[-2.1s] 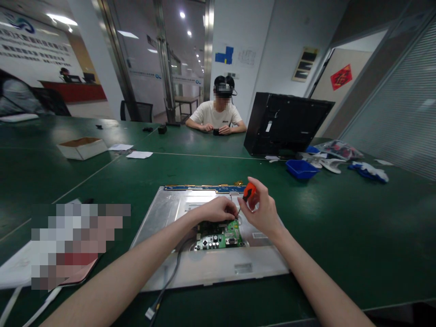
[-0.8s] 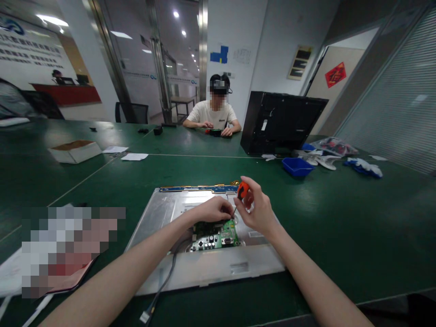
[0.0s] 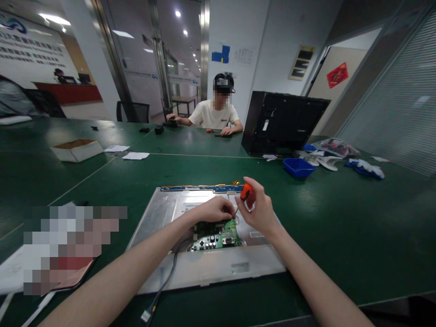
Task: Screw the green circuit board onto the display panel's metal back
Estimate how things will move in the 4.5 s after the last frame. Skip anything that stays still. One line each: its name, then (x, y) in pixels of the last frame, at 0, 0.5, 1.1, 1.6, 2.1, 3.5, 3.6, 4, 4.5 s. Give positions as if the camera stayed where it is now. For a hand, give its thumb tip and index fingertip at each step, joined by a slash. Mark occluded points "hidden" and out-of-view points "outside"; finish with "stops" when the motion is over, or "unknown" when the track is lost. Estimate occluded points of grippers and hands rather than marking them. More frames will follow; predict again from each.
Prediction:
right hand: (239, 199)/(244, 179) (239, 199)/(243, 178) (238, 198)/(242, 180) (241, 194)/(243, 181) (226, 186)/(244, 188) (233, 198)/(234, 191) (230, 195)/(237, 191) (235, 198)/(237, 194) (240, 196)/(235, 190)

